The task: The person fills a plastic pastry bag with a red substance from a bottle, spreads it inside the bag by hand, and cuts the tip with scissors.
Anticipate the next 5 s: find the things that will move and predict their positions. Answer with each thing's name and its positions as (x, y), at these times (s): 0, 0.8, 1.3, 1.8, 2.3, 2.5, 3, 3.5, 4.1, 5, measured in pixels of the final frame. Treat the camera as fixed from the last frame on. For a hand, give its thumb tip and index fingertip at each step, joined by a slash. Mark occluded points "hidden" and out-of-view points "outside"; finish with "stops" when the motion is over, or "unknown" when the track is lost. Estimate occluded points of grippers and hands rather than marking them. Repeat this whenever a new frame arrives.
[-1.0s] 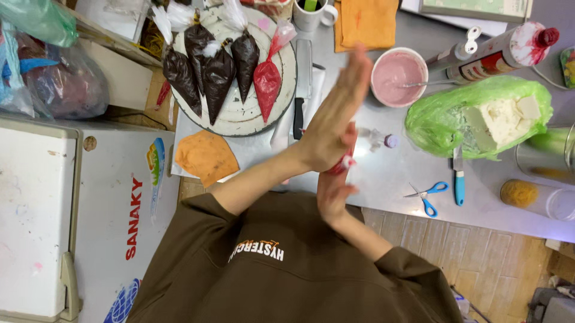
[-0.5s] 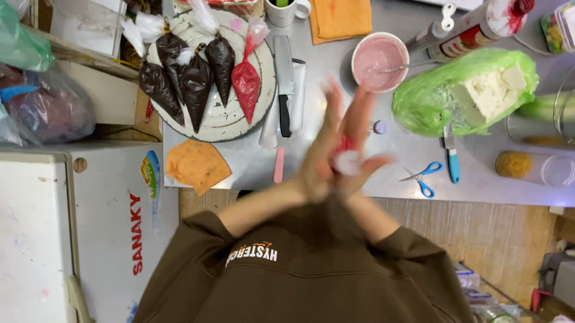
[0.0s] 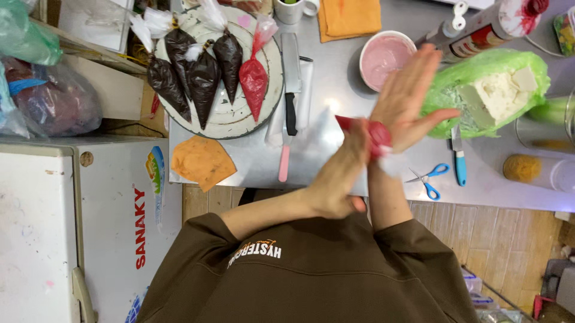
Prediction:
red filled piping bag with short white knot: (370, 135) (340, 111) (338, 133) (296, 118) (224, 100) (230, 87) (227, 94) stops
empty clear pastry bag: hidden hidden hidden hidden hidden hidden hidden hidden (292, 161) (317, 166)
black-handled knife: (291, 81) (291, 81) (291, 81) (291, 81) (291, 81) (291, 81) (291, 81) (291, 81) (305, 78) (313, 87)
left hand: (364, 205)/(366, 128) (333, 129)/(325, 108) (321, 134)/(321, 130) (281, 123)/(290, 140) (234, 104)/(213, 81) (242, 90)/(208, 60) (283, 136)/(286, 124) (272, 118)/(268, 109) (251, 119)/(252, 121) (292, 152)/(293, 162)
right hand: (438, 131)/(416, 69) (390, 111)/(366, 72) (372, 106)/(354, 122) (309, 134)/(309, 102) (290, 134)/(288, 120) (301, 148)/(300, 139) (299, 129)/(302, 119) (291, 126)/(295, 112) (295, 128)/(301, 116) (341, 147)/(341, 162)

